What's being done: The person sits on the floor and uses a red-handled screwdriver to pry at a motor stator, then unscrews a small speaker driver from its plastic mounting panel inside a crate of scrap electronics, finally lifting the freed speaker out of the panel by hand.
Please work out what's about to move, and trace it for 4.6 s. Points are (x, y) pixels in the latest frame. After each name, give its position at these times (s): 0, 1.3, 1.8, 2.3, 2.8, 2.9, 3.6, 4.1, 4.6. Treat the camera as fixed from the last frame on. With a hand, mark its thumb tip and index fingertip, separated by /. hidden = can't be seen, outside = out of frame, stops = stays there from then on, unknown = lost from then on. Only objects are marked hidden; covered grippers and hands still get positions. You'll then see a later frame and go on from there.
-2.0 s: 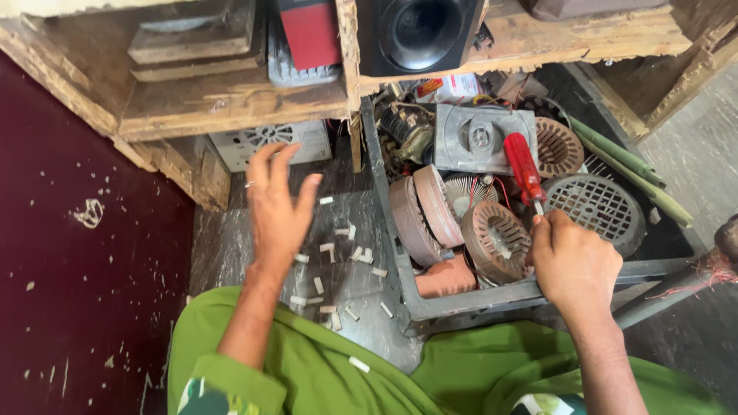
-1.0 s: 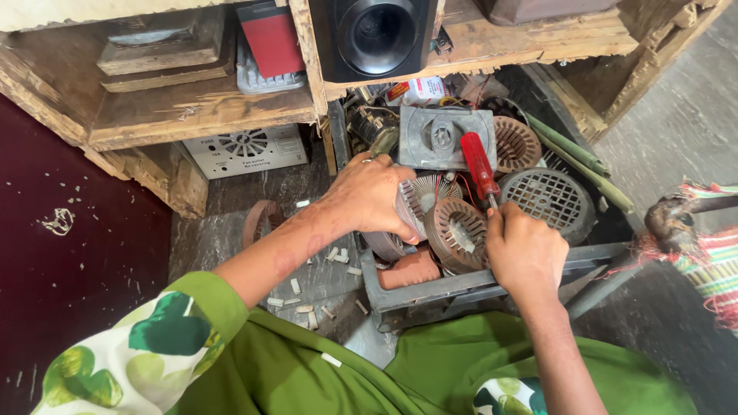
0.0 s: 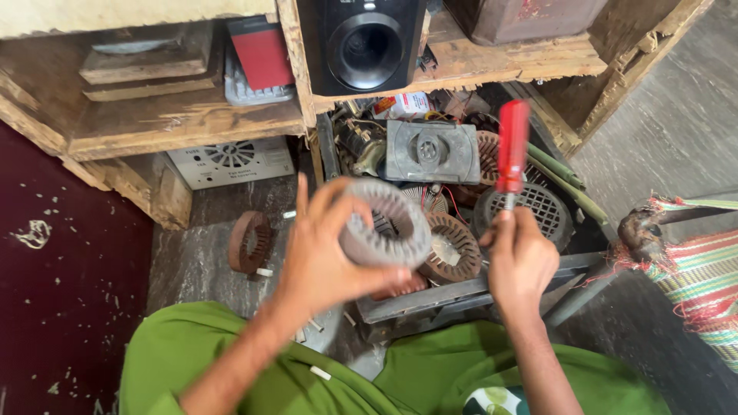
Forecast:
red-handled screwdriver: (510, 176) (559, 329) (466, 383) (460, 399) (461, 398) (459, 396) (440, 399) (447, 401) (455, 401)
silver-faced motor stator: (385, 226) (392, 268) stops
left hand: (399, 277)/(362, 227) (361, 320)/(327, 248) (363, 319)/(330, 249) (363, 321)/(329, 251) (364, 325)/(330, 253) (363, 325)/(329, 254) (363, 317)/(330, 251) (362, 314)/(333, 251) (365, 311)/(333, 250)
right hand: (508, 215)/(496, 227) (477, 284)/(491, 270) (406, 339)/(419, 340) (411, 345)/(424, 363) (407, 345)/(424, 364) (406, 341)/(423, 360) (390, 348)/(407, 361) (400, 347)/(417, 362) (413, 345)/(429, 367)

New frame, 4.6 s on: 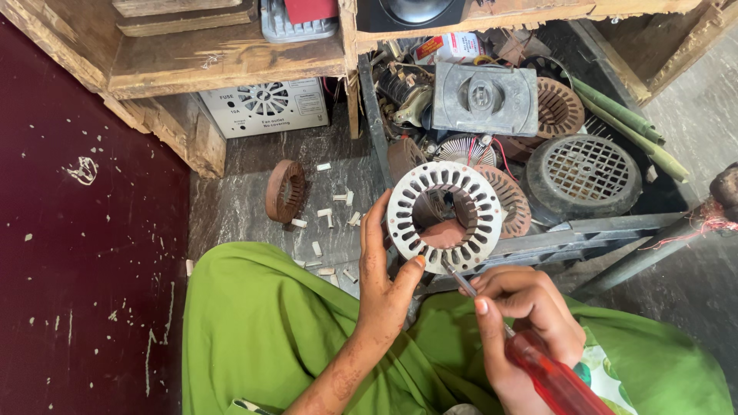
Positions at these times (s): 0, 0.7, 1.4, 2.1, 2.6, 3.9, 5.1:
red-handled screwdriver: (528, 352) (552, 348) (569, 334) (577, 328) (577, 306) (553, 274) (510, 256)
right hand: (478, 294)/(498, 316) (507, 284)/(527, 312) (522, 270)/(536, 290) (532, 260)/(544, 282) (530, 241)/(541, 262) (500, 214)/(518, 222) (458, 202)/(475, 211)

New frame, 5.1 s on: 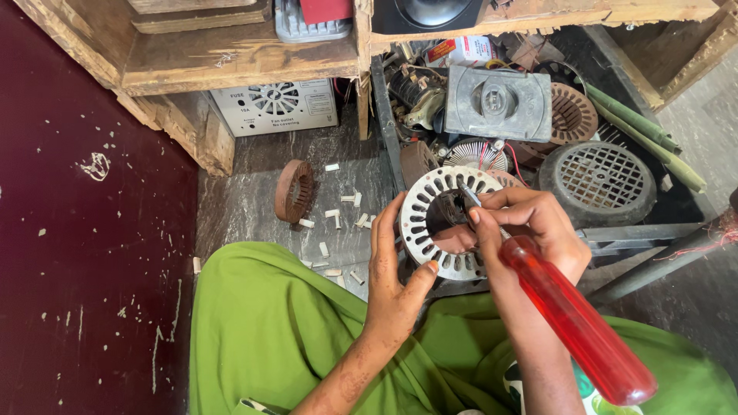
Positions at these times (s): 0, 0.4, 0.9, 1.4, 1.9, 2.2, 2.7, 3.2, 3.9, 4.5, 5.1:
red-handled screwdriver: (530, 265) (520, 268) (511, 277) (502, 276) (500, 278) (514, 292) (503, 302) (496, 303) (507, 321) (530, 316) (539, 322)
right hand: (478, 208)/(495, 218) (469, 214)/(486, 223) (458, 221)/(475, 227) (450, 220)/(467, 229) (451, 230)/(463, 234) (457, 239)/(473, 243) (441, 249)/(460, 253) (441, 253)/(456, 259) (450, 267)/(466, 278) (472, 266)/(482, 280) (479, 273)/(487, 290)

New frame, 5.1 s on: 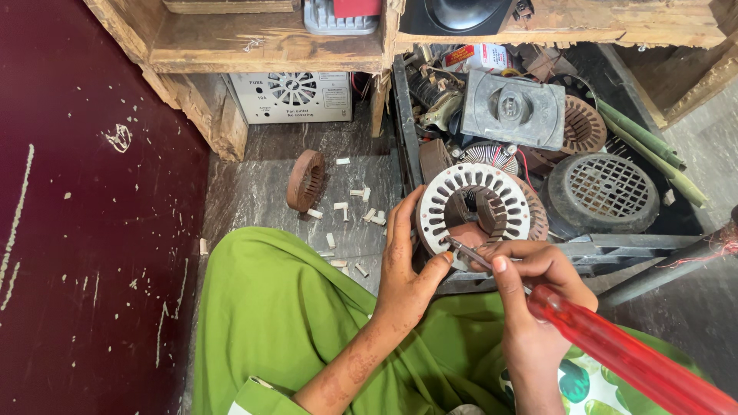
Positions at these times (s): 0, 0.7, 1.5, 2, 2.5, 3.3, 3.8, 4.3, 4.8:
red-handled screwdriver: (556, 309) (601, 298) (560, 150) (539, 152) (542, 153) (540, 155) (555, 156) (541, 157) (545, 157)
silver-faced motor stator: (474, 218) (474, 217) (465, 213) stops
left hand: (446, 254)/(419, 189) (448, 256)/(420, 187) (442, 208)/(451, 156) stops
right hand: (500, 261)/(507, 277) (553, 231)/(540, 233) (491, 153)/(481, 159) (474, 156)/(469, 161) (471, 160)/(466, 169) (473, 162)/(473, 171) (479, 158)/(471, 162) stops

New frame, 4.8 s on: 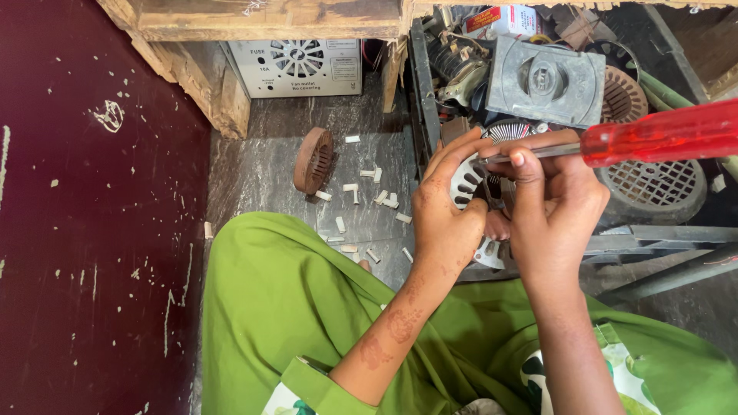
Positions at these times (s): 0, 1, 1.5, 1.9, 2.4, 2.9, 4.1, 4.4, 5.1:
red-handled screwdriver: (609, 145) (672, 185) (639, 174) (599, 158) (557, 140) (558, 142) (589, 209) (575, 249) (611, 213)
silver-faced motor stator: (500, 207) (504, 208) (502, 205) (502, 202) (503, 202) (507, 202) (497, 213) (448, 234) (341, 188)
left hand: (471, 202)/(486, 142) (472, 204)/(491, 146) (471, 203)/(487, 145) (478, 192)/(480, 146) (498, 175)/(479, 147) (460, 166)/(481, 156) (469, 213)/(442, 173) (420, 220)/(409, 192) (353, 183)/(330, 157)
right hand: (520, 147)/(514, 152) (590, 142)/(584, 144) (575, 142)/(567, 144) (572, 151)/(564, 146) (576, 168)/(551, 160) (575, 168)/(549, 156) (569, 151)/(560, 151) (523, 187)/(511, 176) (599, 153)/(596, 150)

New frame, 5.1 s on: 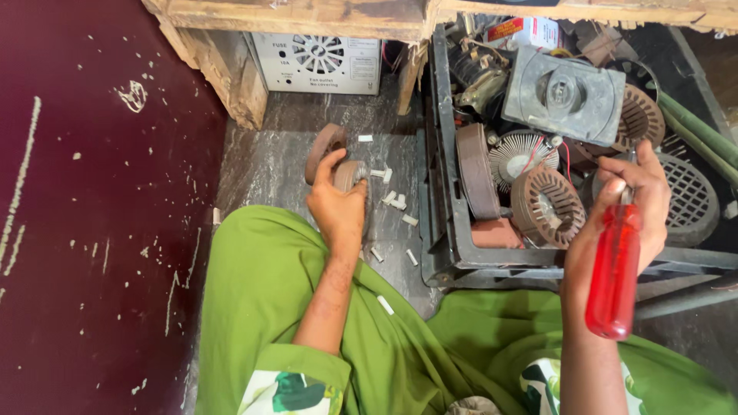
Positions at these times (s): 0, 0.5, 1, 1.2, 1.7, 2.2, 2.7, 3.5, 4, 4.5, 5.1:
red-handled screwdriver: (622, 228) (628, 238) (615, 234) (612, 233) (620, 227) (654, 235) (698, 189) (658, 164) (664, 175) stops
rusty grey-brown motor stator: (477, 171) (477, 171) (477, 171) (517, 185) (600, 197) (525, 204) (512, 188) (507, 182) (501, 189) (440, 197) (282, 171)
left hand: (365, 180)/(345, 153) (375, 178)/(363, 143) (515, 147)/(458, 98) (494, 162)/(461, 104) (505, 168)/(496, 93) (455, 200)/(415, 136) (461, 187)/(436, 134) (461, 185)/(441, 137) (460, 186)/(442, 148) (394, 183)/(395, 165) (280, 167)/(232, 147)
right hand: (614, 167)/(611, 164) (633, 179)/(622, 176) (626, 180)/(615, 175) (629, 178)/(616, 174) (635, 181)/(627, 173) (621, 185)/(619, 173) (641, 186)/(597, 202) (621, 182)/(581, 207) (618, 178)/(581, 196) stops

